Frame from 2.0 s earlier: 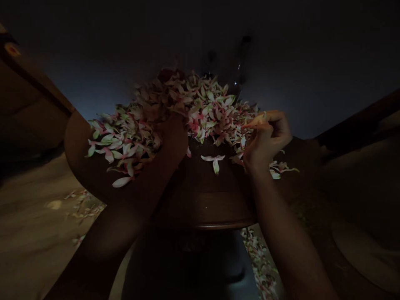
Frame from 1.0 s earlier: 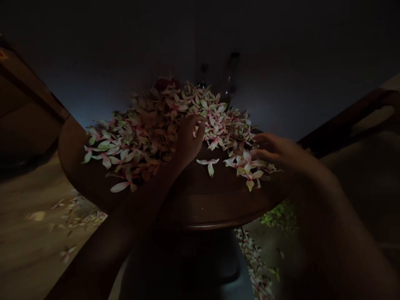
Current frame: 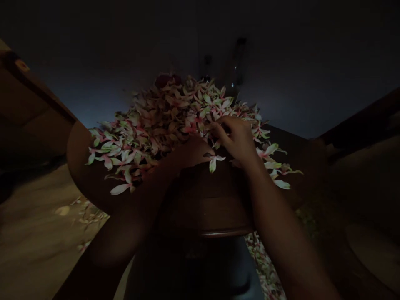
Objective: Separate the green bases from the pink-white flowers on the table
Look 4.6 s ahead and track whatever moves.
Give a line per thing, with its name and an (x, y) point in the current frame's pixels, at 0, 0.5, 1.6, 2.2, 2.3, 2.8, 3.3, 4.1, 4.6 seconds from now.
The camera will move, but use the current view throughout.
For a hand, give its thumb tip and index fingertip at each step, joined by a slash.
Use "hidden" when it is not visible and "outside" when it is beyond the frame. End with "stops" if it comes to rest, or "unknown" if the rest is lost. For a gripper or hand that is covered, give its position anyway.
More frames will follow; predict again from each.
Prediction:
three-petal pink-white flower: (214, 161) (199, 133) (202, 131) (203, 127) (206, 127) (206, 133) (206, 127) (210, 131) (209, 131)
left hand: (213, 157)/(211, 161) (197, 126)/(199, 132) (200, 130)/(200, 133) (205, 128)/(204, 118) (207, 128)/(206, 121) (211, 129)/(211, 123) (206, 122)/(206, 121) (206, 123)/(206, 124) (209, 126)/(208, 130)
right hand: (213, 123)/(212, 129) (200, 134)/(202, 128) (212, 137)/(204, 134) (206, 127)/(207, 121) (207, 126)/(208, 121) (209, 124)/(213, 132) (213, 118)/(211, 118) (215, 120)/(215, 123) (211, 124)/(210, 124)

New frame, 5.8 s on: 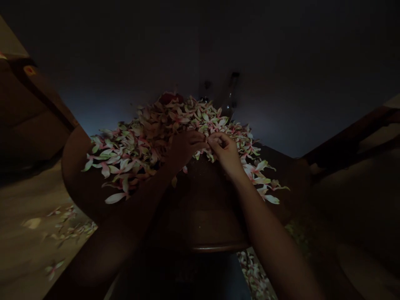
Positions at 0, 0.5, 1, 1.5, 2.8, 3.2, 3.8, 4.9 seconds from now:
three-petal pink-white flower: (206, 145) (207, 146) (207, 145) (205, 146) (203, 140) (216, 136) (215, 136) hidden
right hand: (208, 138)/(209, 140) (208, 140)/(210, 141) (208, 139)/(210, 141) (208, 141)/(206, 141) (218, 140)/(217, 147) (222, 137)/(219, 143) (205, 136)/(213, 138) (245, 130)/(253, 126)

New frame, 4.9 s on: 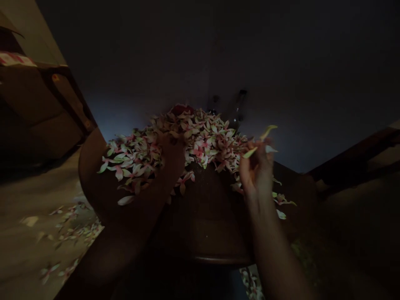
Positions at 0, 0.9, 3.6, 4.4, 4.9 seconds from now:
pink-white flower: hidden (213, 145) (286, 175) hidden hidden
pink-white flower: hidden hidden hidden (212, 149) (216, 155)
left hand: (187, 134)/(185, 141) (212, 145)/(212, 142) (201, 136)/(200, 147) (211, 148)/(213, 145) (215, 152)/(216, 149)
right hand: (254, 146)/(262, 142) (216, 141)/(218, 141) (290, 177)/(287, 179) (215, 145)/(216, 149) (219, 148)/(218, 150)

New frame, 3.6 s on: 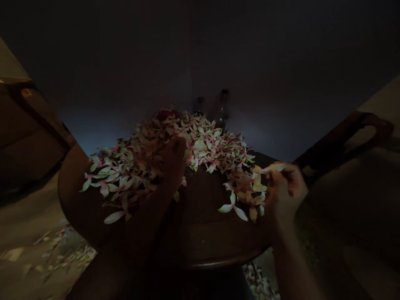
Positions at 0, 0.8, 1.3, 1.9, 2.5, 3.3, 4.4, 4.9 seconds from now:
pink-white flower: hidden (198, 150) (203, 156) stops
left hand: (185, 139)/(186, 150) (198, 149)/(200, 146) (202, 153)/(203, 149) (200, 151)/(203, 148) (201, 151)/(203, 150) stops
right hand: (273, 170)/(271, 171) (200, 147)/(202, 150) (204, 149)/(205, 151) stops

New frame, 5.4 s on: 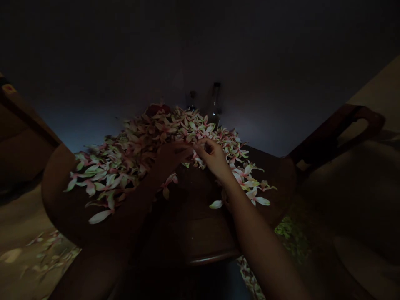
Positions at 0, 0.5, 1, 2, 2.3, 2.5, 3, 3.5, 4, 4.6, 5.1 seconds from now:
pink-white flower: (193, 154) (194, 149) (192, 149) (192, 149) (192, 149) (191, 149) (188, 151) (191, 149) (202, 138) (211, 136) (211, 139)
left hand: (194, 150)/(195, 152) (191, 145)/(193, 145) (190, 146)/(190, 150) (189, 144)/(190, 149) (189, 145)/(190, 148) (189, 145)/(188, 150) (186, 146)/(187, 152) (190, 146)/(191, 150) (172, 139)/(175, 145) (169, 136)/(175, 142) (173, 137)/(175, 145)
right hand: (194, 145)/(196, 148) (192, 145)/(193, 142) (192, 145)/(191, 141) (192, 146)/(190, 141) (192, 145)/(190, 141) (192, 146)/(189, 141) (187, 148)/(186, 143) (194, 150)/(191, 149) (204, 139)/(201, 140) (212, 141)/(209, 139) (210, 137)/(211, 135)

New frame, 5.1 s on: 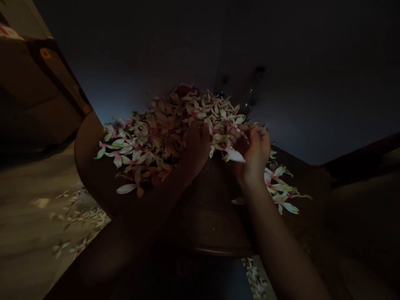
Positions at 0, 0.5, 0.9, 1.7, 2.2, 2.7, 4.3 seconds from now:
pink-white flower: hidden (217, 142) (219, 136) (226, 135) (228, 138) (232, 134) (222, 139)
left hand: (209, 121)/(208, 131) (213, 122)/(211, 121) (217, 126)/(203, 138) (195, 109)/(189, 128) (223, 128)/(211, 141) (211, 116)/(202, 137) (223, 139)/(225, 135)
right hand: (253, 128)/(251, 126) (212, 143)/(212, 152) (218, 140)/(223, 153) (224, 136)/(223, 149) (230, 134)/(235, 145) (237, 130)/(240, 129) (226, 132)/(228, 135)

